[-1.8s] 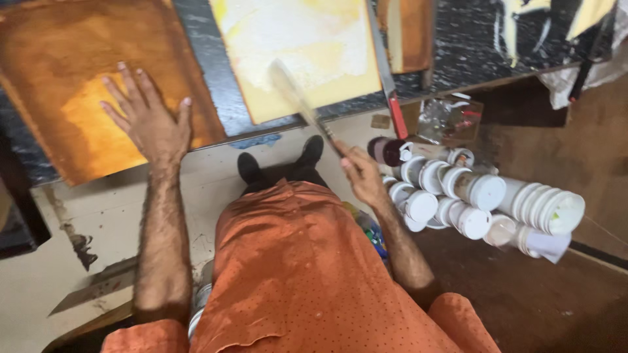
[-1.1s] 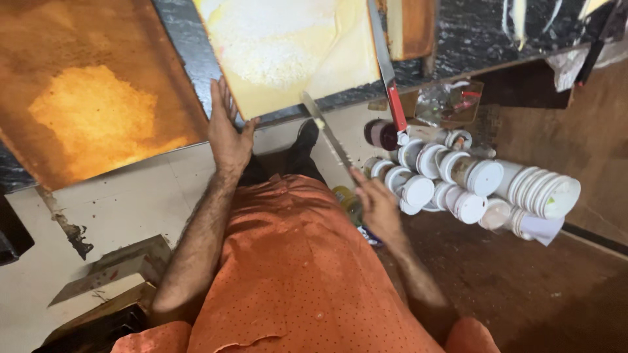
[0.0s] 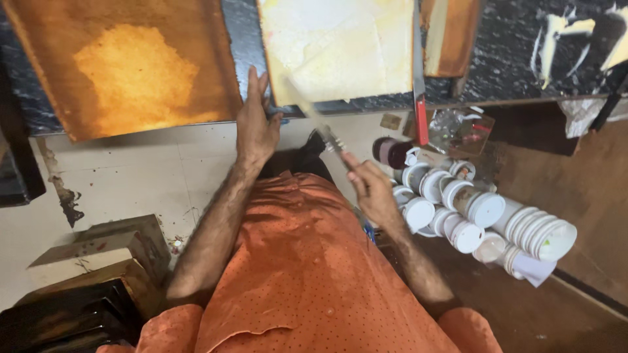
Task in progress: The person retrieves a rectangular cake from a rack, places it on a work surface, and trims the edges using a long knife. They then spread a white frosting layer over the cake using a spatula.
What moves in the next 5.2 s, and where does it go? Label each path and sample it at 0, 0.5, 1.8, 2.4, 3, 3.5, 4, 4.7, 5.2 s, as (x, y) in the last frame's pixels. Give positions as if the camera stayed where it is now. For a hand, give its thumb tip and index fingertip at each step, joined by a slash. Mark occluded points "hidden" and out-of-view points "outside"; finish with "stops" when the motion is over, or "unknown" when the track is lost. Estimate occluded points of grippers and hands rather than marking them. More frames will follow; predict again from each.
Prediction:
blue-handled palette spatula: (324, 129) (328, 154) outside (285, 33) (305, 65) (392, 96) (385, 76) (419, 36) (421, 23)
left hand: (277, 113)/(246, 69) (207, 74)/(154, 39) stops
right hand: (350, 172)/(345, 151) (349, 187)/(342, 164) (408, 26)/outside (293, 73)/(289, 48) (320, 105)/(316, 84) (393, 139)/(395, 122) (389, 120)/(387, 99) (413, 67)/(420, 43) (410, 60)/(417, 42)

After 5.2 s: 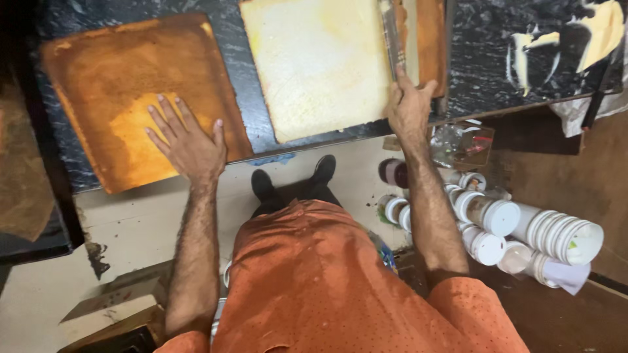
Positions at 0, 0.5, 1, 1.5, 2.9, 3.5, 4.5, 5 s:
blue-handled palette spatula: (396, 57) (297, 113) (398, 114) (362, 98) (550, 62) stops
red-handled long knife: (398, 77) (398, 77) (398, 77) (398, 77) (398, 77) (398, 77) (397, 79) (419, 68)
brown-handled long knife: (448, 49) (448, 49) (448, 49) (448, 49) (543, 14) (583, 49) stops
long brown cake block: (430, 44) (430, 44) (430, 44) (430, 44) outside (498, 16) (609, 52) (597, 55)
left hand: (220, 122)/(174, 98) (219, 122)/(174, 99) (223, 120)/(178, 97) (222, 121)/(178, 96) (449, 41)/(456, 1) (478, 29)/(440, 5) (561, 107)/(546, 67) (547, 108)/(529, 70)
right hand: (392, 88)/(395, 73) (321, 140)/(335, 139) (398, 155)/(394, 134) (368, 128)/(362, 110) (479, 110)/(498, 79) (443, 143)/(449, 113) (413, 174)/(406, 181) (430, 169)/(425, 170)

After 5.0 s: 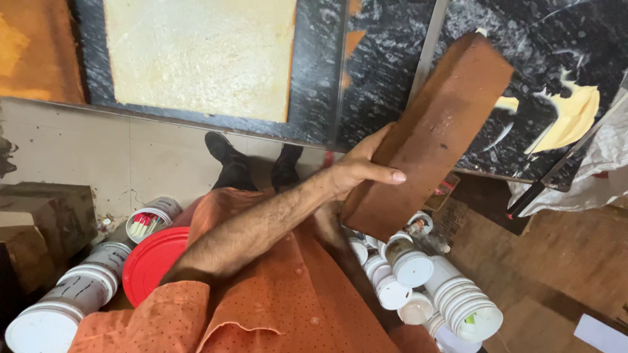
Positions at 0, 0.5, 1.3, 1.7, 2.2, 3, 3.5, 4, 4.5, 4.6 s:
red-handled long knife: (341, 78) (389, 95) (384, 108) (377, 118) (378, 133) (382, 127) (384, 130) (388, 133) (393, 136) (392, 129)
long brown cake block: (430, 137) (368, 74) (358, 87) (362, 99) (362, 113) (360, 116) (365, 117) stops
left hand: (399, 181)/(415, 127) (367, 93)/(342, 48) (356, 80)/(364, 51) (357, 80)/(361, 58) (356, 79)/(352, 73) (351, 80)/(341, 80) (353, 81)/(345, 79) (352, 82)/(343, 84) (352, 82)/(347, 78) (353, 81)/(346, 78)
right hand: (317, 197)/(315, 195) (371, 164)/(380, 157) (345, 173)/(354, 176) (338, 178)/(349, 180) (335, 194)/(345, 194) (333, 171)/(343, 172) (334, 173)/(344, 175) (334, 179)/(345, 176) (336, 178)/(347, 176) (336, 170)/(346, 169)

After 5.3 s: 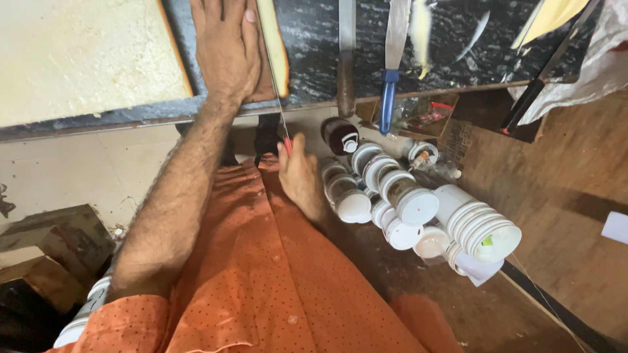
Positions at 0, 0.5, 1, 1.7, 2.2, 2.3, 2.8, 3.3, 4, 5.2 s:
red-handled long knife: (273, 74) (275, 77) (312, 52) outside stops
long brown cake block: (252, 49) (250, 41) (241, 26) outside stops
thin cake slice: (274, 47) (274, 47) (274, 47) outside outside outside outside outside outside outside
left hand: (251, 13)/outside (250, 14)/outside (249, 13)/outside (251, 14)/outside (272, 44)/outside (275, 39)/outside (318, 26)/outside (169, 71)/(181, 37) outside outside
right hand: (280, 137)/(293, 131) (280, 147)/(293, 142) (314, 136)/(323, 137) (286, 87)/(302, 82) (312, 21)/outside (336, 5)/outside outside outside outside outside

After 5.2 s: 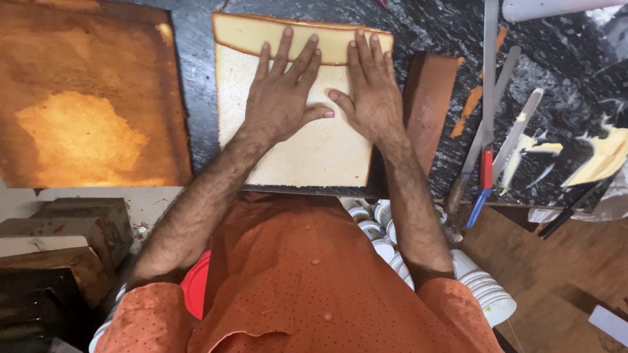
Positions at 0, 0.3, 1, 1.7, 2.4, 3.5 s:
red-handled long knife: (489, 88) (489, 88) (489, 88) (489, 88) (499, 127) (517, 220)
brown-handled long knife: (483, 132) (483, 132) (483, 132) (483, 132) (483, 132) (483, 161)
long brown cake block: (428, 113) (428, 113) (428, 113) (428, 113) (417, 130) (412, 142)
thin cake slice: (302, 41) (307, 40) (312, 42) (309, 52) (309, 52) hidden
left hand: (334, 116)/(316, 50) (314, 113)/(274, 36) (266, 76)/(218, 23) (358, 113)/(335, 50) (422, 211)/(438, 152) (440, 139)/(451, 116)
right hand: (328, 94)/(358, 44) (326, 88)/(350, 43) (252, 91)/(250, 36) (414, 115)/(425, 87) (491, 164)/(505, 150) (473, 201)/(495, 189)

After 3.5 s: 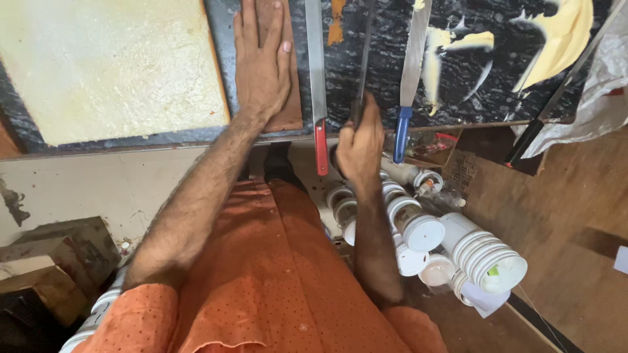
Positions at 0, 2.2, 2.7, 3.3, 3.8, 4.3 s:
brown-handled long knife: (364, 64) (296, 85) (296, 90) (300, 116) (294, 103) (330, 101)
long brown cake block: (275, 61) hidden (279, 97) (284, 95) (282, 92) (278, 77)
right hand: (352, 113)/(366, 87) (290, 118)/(305, 117) (290, 134)/(304, 132) (293, 151)/(309, 150) (290, 150)/(303, 151) (322, 165)/(335, 158)

